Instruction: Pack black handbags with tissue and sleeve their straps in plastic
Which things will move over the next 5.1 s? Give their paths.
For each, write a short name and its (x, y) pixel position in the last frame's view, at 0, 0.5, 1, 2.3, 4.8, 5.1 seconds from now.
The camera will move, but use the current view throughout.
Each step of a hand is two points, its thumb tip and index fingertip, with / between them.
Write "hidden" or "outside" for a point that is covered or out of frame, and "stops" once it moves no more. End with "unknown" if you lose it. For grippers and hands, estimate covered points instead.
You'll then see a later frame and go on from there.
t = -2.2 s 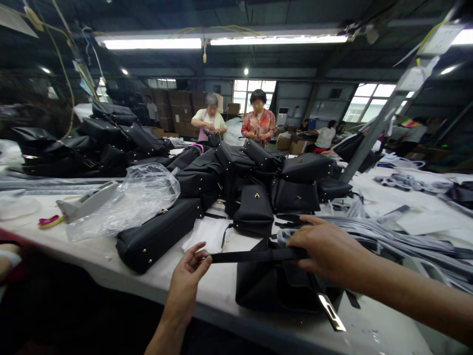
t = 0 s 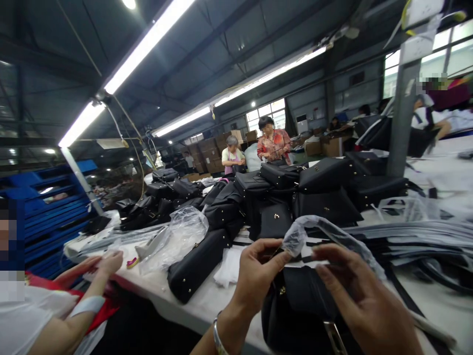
black handbag with gold clasp and plastic-wrapped handle: (305, 312) (338, 334) (341, 336) (350, 335) (349, 322) (318, 339)
left hand: (294, 254)/(288, 244) (280, 260)/(289, 248) (278, 264)/(280, 263) (280, 277)/(288, 266) (296, 277)/(290, 253) (285, 276)/(291, 264)
right hand: (317, 264)/(314, 243) (275, 277)/(267, 260) (276, 277)/(267, 256) (283, 269)/(273, 280) (288, 290)/(281, 278) (281, 298)/(281, 265)

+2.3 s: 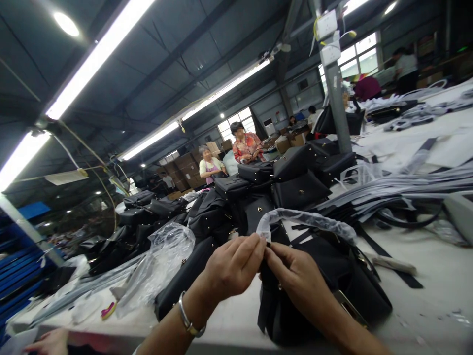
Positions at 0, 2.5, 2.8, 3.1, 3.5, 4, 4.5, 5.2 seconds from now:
black handbag with gold clasp and plastic-wrapped handle: (329, 286) (330, 278) (307, 305) (300, 311) (299, 297) (300, 305) (303, 294) (309, 292)
left hand: (261, 255)/(267, 243) (278, 252)/(270, 234) (267, 255)/(272, 242) (243, 274)/(251, 262) (269, 315)/(266, 301) (255, 265)/(258, 249) (261, 263)/(271, 253) (289, 309)/(285, 291)
right hand: (263, 247)/(258, 264) (274, 268)/(266, 260) (270, 279)/(266, 248) (276, 276)/(277, 252) (285, 300)/(278, 278) (300, 348)/(292, 330) (319, 291)/(304, 281) (298, 297)/(293, 275)

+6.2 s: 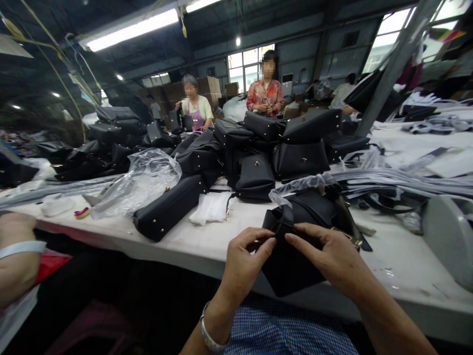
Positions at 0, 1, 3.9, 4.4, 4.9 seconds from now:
black handbag with gold clasp and plastic-wrapped handle: (307, 237) (304, 236) hidden (311, 238) (297, 241)
small clear plastic strap sleeve: hidden hidden (248, 283) (239, 288) (233, 322)
left hand: (274, 240)/(275, 237) (280, 237)/(269, 237) (253, 305)/(251, 293) (240, 293)/(234, 297) (233, 326)/(232, 323)

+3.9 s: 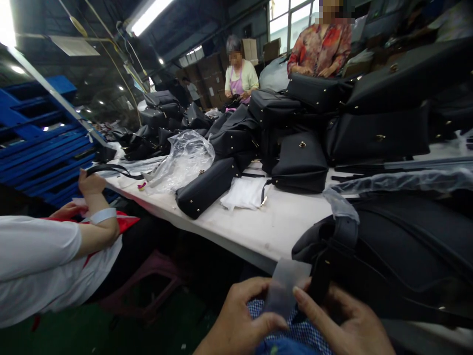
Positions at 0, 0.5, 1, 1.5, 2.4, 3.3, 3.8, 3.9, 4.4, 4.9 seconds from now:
black handbag with gold clasp and plastic-wrapped handle: hidden (398, 264) (372, 265) (371, 262) (392, 263) (402, 259) (399, 259) (403, 259) (404, 266) (411, 263)
small clear plastic strap sleeve: (285, 289) (274, 291) (265, 319) (264, 319) (290, 306) (319, 284) (324, 287) (323, 288) (327, 293) (313, 298)
left hand: (291, 318)/(288, 301) (276, 298)/(268, 297) (264, 324)/(263, 319) (265, 327)/(262, 319) (294, 284)/(298, 286) (325, 261)/(322, 265) (321, 276)/(324, 278) (320, 278)/(323, 280) (315, 312)/(325, 294) (291, 328)/(300, 317)

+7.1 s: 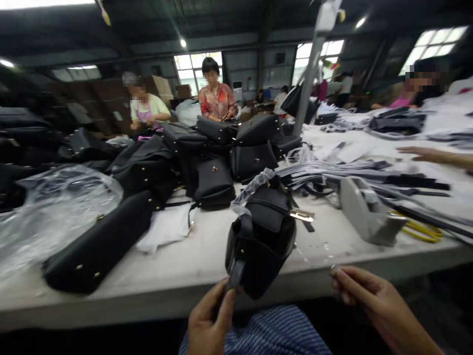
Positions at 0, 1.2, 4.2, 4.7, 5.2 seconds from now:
small clear plastic strap sleeve: (235, 278) (249, 305) hidden hidden (234, 292)
left hand: (233, 291)/(231, 282) (240, 316)/(249, 336) unknown
right hand: (334, 275)/(330, 277) (236, 298)/(230, 294) unknown

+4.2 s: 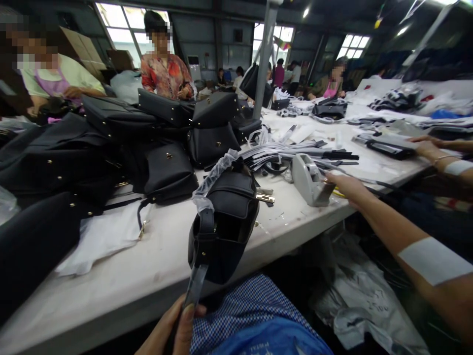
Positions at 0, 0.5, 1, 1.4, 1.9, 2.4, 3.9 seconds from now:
small clear plastic strap sleeve: hidden hidden (198, 285) (200, 288) (202, 290) (203, 290) (208, 304)

